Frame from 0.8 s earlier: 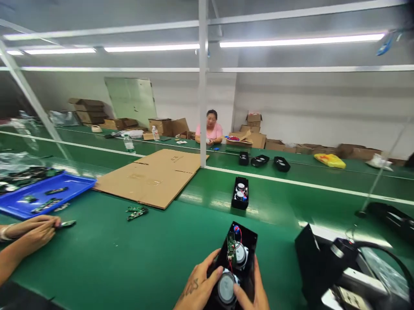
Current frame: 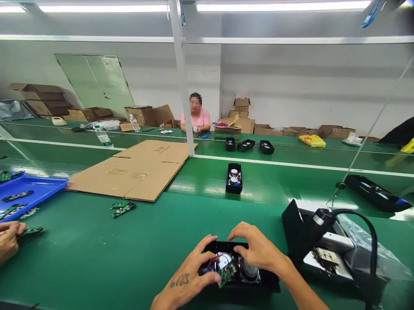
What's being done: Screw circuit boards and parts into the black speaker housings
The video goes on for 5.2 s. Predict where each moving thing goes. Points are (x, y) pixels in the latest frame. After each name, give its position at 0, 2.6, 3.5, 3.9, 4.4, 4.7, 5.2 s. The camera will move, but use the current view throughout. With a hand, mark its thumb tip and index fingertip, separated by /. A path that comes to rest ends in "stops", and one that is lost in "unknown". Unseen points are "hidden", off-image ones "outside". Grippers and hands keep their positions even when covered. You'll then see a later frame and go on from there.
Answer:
black speaker housing: (239, 267) (246, 252) (243, 255) (244, 254) (244, 266) (244, 269) (241, 265)
black electric screwdriver: (310, 237) (310, 237) (310, 237) (310, 237) (310, 237) (311, 235) outside
left hand: (221, 278)/(220, 266) (232, 276)/(224, 260) (232, 270)/(220, 255) (235, 272)/(220, 258) (229, 296)/(227, 287) (228, 294)/(225, 288) (231, 295)/(226, 283)

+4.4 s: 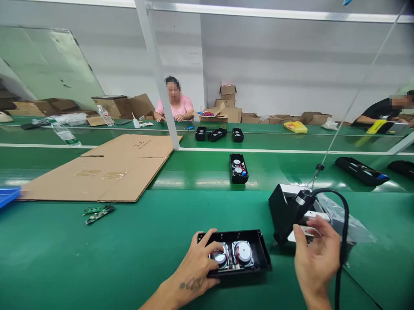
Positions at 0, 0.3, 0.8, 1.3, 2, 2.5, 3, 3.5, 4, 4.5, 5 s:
black electric screwdriver: (294, 215) (293, 216) (387, 238) (372, 229) (336, 258) (367, 233) (342, 250) (327, 268) (255, 248) (254, 247) (263, 254)
left hand: (219, 284)/(216, 276) (218, 282)/(215, 277) (221, 283)/(216, 273) (225, 279)/(220, 273) (227, 283)/(222, 275) (224, 277)/(222, 274) (225, 277)/(222, 273) (227, 283)/(224, 275) (228, 281)/(231, 271) stops
right hand: (289, 225)/(303, 215) (287, 219)/(293, 213) (336, 215)/(346, 221) (331, 210)/(344, 212) (313, 250)/(311, 238) (336, 211)/(351, 218) (311, 235)/(319, 235) (292, 256)/(292, 254) (228, 249)/(235, 246) (226, 249)/(233, 247) (227, 252)/(234, 252)

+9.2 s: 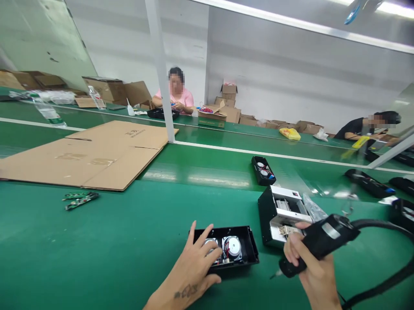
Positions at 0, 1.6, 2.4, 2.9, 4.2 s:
black speaker housing: (224, 248) (220, 252) (220, 244) (221, 224) (220, 163)
black electric screwdriver: (317, 244) (287, 266) (284, 226) stops
left hand: (220, 280)/(222, 259) (230, 275)/(226, 268) (186, 265)/(198, 245) (197, 224)/(200, 204) unknown
right hand: (293, 235)/(299, 226) (249, 247)/(256, 249) (271, 249)/(284, 240) (269, 256)/(274, 249) (293, 260)/(288, 256)

